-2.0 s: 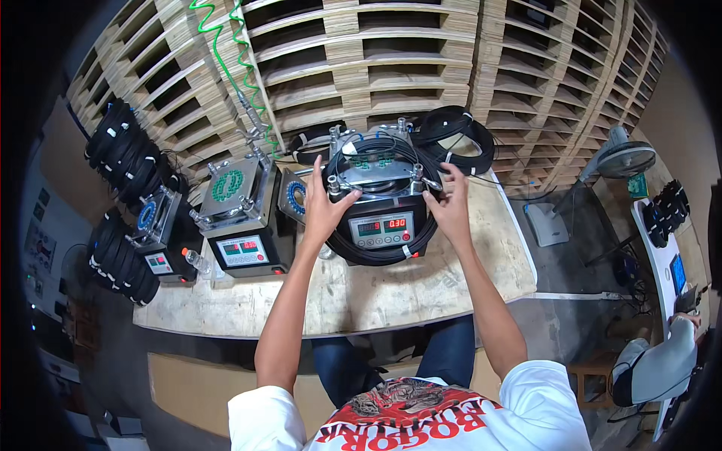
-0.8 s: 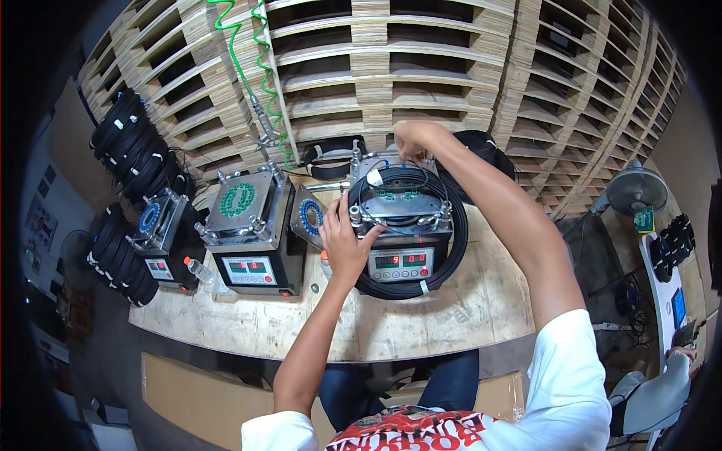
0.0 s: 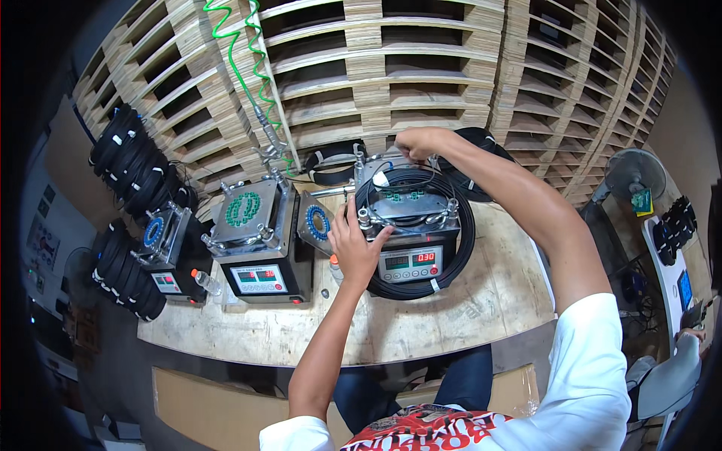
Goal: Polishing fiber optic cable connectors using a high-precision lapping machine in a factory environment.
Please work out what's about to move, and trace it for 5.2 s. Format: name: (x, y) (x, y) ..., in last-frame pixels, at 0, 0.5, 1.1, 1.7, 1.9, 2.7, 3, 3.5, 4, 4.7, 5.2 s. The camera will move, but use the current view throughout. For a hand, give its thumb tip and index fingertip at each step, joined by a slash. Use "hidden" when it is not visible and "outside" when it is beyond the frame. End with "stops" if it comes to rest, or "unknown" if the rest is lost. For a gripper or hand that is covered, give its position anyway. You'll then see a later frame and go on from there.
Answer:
coiled black fiber optic cable: (413, 232) (402, 235) (398, 233) (402, 237) (404, 239) (408, 244) (410, 245) (406, 240) (406, 239) (414, 344) (409, 348)
left hand: (392, 226)/(351, 198) (372, 156)/(370, 147) (375, 169)/(378, 169) (374, 149)/(366, 154) (336, 145)/(334, 151) (374, 224)/(384, 227) (338, 232)/(348, 222) (340, 244)/(336, 237) (355, 248)/(327, 225) (359, 356)/(336, 340) (373, 364)/(346, 354)
right hand: (413, 161)/(410, 158) (423, 174)/(429, 174) (423, 174)/(428, 173) (425, 171)/(431, 171) (428, 164)/(436, 165) (429, 222)/(428, 226) (470, 217)/(463, 204) (465, 229)/(465, 213) (456, 242)/(465, 205) (470, 321)/(466, 279) (452, 326)/(444, 293)

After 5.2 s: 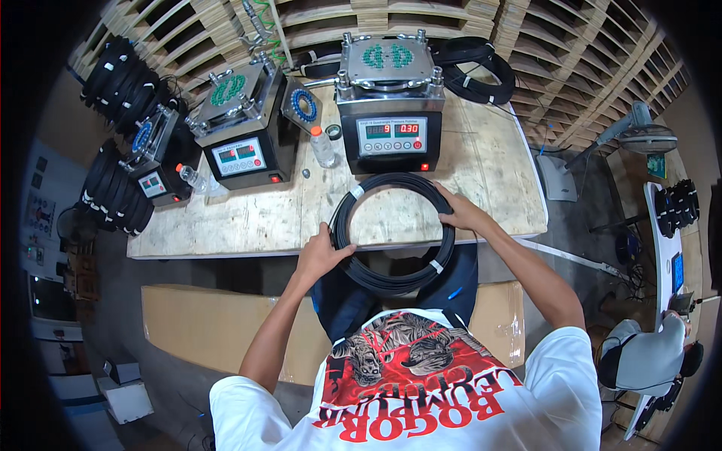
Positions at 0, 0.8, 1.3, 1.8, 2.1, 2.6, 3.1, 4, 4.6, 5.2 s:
metal fixture plate with green sockets: (388, 59) (389, 56) (384, 34) (365, 32) (354, 24) (342, 22) stops
metal air gun with green hose: (257, 29) (257, 29) (257, 29) (257, 29) (257, 29) (257, 29) (262, 21) outside (410, 25) (419, 28)
left hand: (353, 247)/(327, 236) (351, 64)/(350, 66) (374, 62)/(361, 48) (342, 65)/(343, 64) (338, 64)/(338, 62) (340, 66)/(336, 66) (277, 23)/(280, 13) outside (348, 1)/outside (320, 42)/(310, 35)
right hand: (440, 218)/(435, 181) (422, 54)/(423, 63) (420, 31)/(419, 34) (383, 9)/(387, 15) (411, 28)/(419, 17) (430, 57)/(429, 36) (439, 62)/(431, 35) (399, 41)/(397, 35) (399, 48)/(386, 39) (413, 49)/(402, 43)

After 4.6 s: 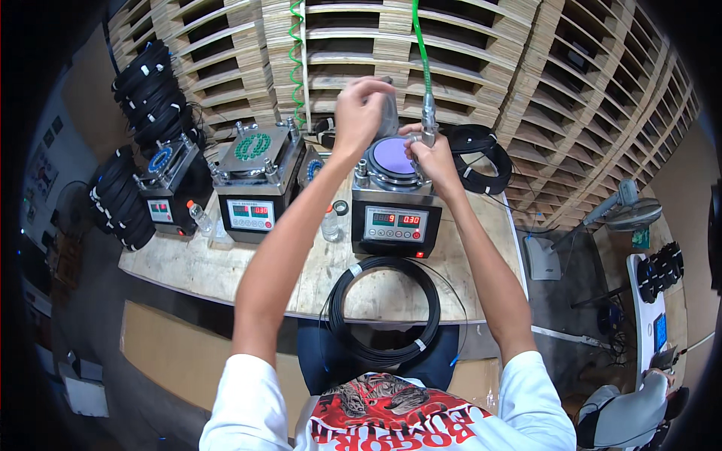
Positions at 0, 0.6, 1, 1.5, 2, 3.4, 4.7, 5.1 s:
metal air gun with green hose: (428, 133) (426, 136) (400, 137) (379, 126) (394, 101) (499, 147) (450, 143) (425, 139)
purple polishing film disc: (394, 156) (394, 156) (394, 156) (394, 156) (394, 156) (412, 159) (355, 121) (354, 123)
left hand: (378, 95)/(388, 86) (343, 124)/(335, 113) (351, 132)/(334, 121) (358, 147)/(338, 130) (356, 144)/(348, 125) (383, 177)/(400, 162) (379, 159)/(380, 112) (380, 161)/(380, 114)
right hand: (413, 146)/(402, 136) (424, 147)/(416, 141) (394, 150)/(388, 144) (378, 140)/(375, 138) (399, 107)/(398, 103) (465, 154)/(465, 150) (425, 149)/(422, 147) (409, 147)/(408, 146)

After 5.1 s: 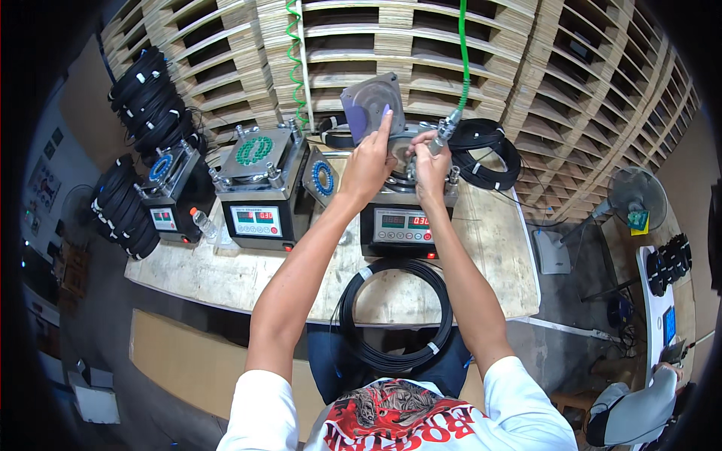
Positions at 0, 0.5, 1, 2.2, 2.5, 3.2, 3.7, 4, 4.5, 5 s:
metal air gun with green hose: (438, 140) (479, 125) (490, 133) (484, 139) (409, 122) (267, 84) (289, 106) (296, 95) stops
purple polishing film disc: (359, 122) (416, 155) (410, 157) (404, 154) stops
clear bottle with orange cap: (337, 224) (337, 224) (337, 224) (337, 224) (337, 224) (337, 224) (337, 224) (337, 224) (334, 195) (427, 111)
left hand: (388, 160)/(385, 111) (395, 167)/(426, 159) (400, 174)/(412, 166) (420, 97)/(436, 105) (397, 94)/(410, 84) (273, 61)/(270, 64) (294, 84)/(284, 74) (329, 183)/(323, 159) (346, 194)/(332, 183) (427, 111)/(416, 101)
right hand: (417, 144)/(416, 143) (459, 126)/(454, 121) (467, 133)/(462, 127) (438, 133)/(418, 133) (421, 137)/(407, 144) (442, 148)/(431, 138) (450, 149)/(438, 139) (443, 142)/(431, 132) (443, 151)/(430, 138) (410, 138)/(416, 112)

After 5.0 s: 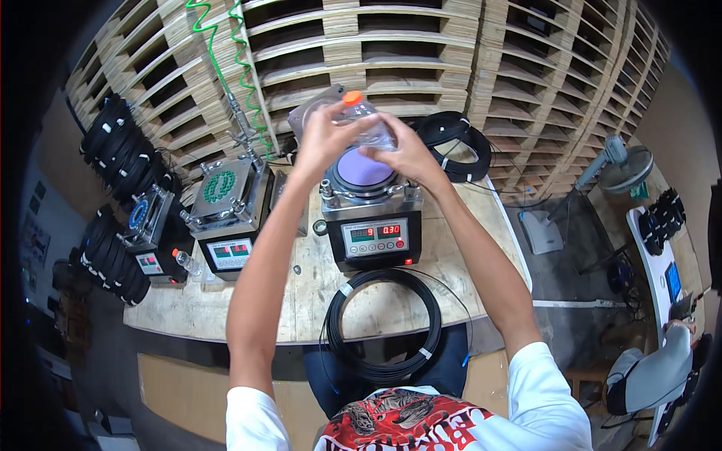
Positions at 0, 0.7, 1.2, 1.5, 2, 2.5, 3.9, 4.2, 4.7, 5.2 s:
metal fixture plate with green sockets: (314, 112) (314, 112) (314, 112) (314, 112) (314, 112) (314, 112) (314, 112) (314, 112) (330, 126) (369, 120)
clear bottle with orange cap: (368, 122) (390, 160) (355, 147) (390, 143) (360, 160) (372, 132) (306, 245) stops
left hand: (372, 119)/(363, 111) (322, 154)/(305, 138) (321, 163)/(307, 134) (320, 162)/(305, 134) (319, 164)/(305, 135) (345, 132)/(335, 121) (319, 244)/(296, 226) (314, 178)/(294, 161) (322, 155)/(321, 148) (343, 152)/(332, 110)
right hand: (362, 150)/(365, 121) (412, 160)/(391, 147) (377, 139)/(360, 133) (411, 142)/(393, 132) (382, 161)/(362, 147) (375, 144)/(380, 120) (394, 135)/(389, 128) (399, 136)/(394, 129) (385, 136)/(383, 131) (402, 115)/(397, 114)

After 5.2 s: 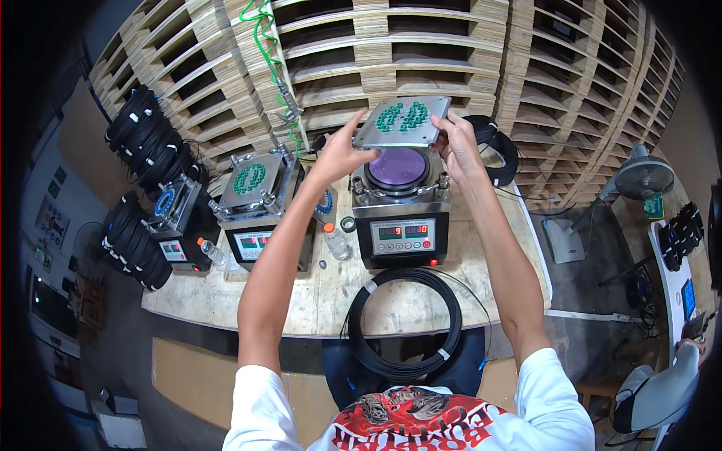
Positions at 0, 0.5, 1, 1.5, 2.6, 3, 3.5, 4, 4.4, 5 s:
coiled black fiber optic cable: (405, 324) (405, 324) (405, 324) (405, 324) (405, 324) (405, 324) (405, 324) (405, 324) (405, 324) (377, 301)
metal fixture plate with green sockets: (402, 121) (395, 142) (397, 154) (398, 160) stops
left hand: (374, 151)/(364, 109) (363, 156)/(357, 143) (365, 169)/(360, 156) (367, 173)/(361, 165) (342, 166)/(335, 153) (325, 126)/(339, 129) (343, 118)/(360, 125) (334, 172)/(340, 170) (366, 286)/(354, 278) (333, 288)/(324, 264)
right hand: (433, 118)/(429, 116) (425, 140)/(421, 130) (424, 156)/(425, 145) (426, 160)/(432, 151) (449, 160)/(445, 148) (442, 119)/(437, 117) (430, 120)/(424, 116) (460, 167)/(456, 159) (444, 278)/(447, 271) (422, 272)/(425, 245)

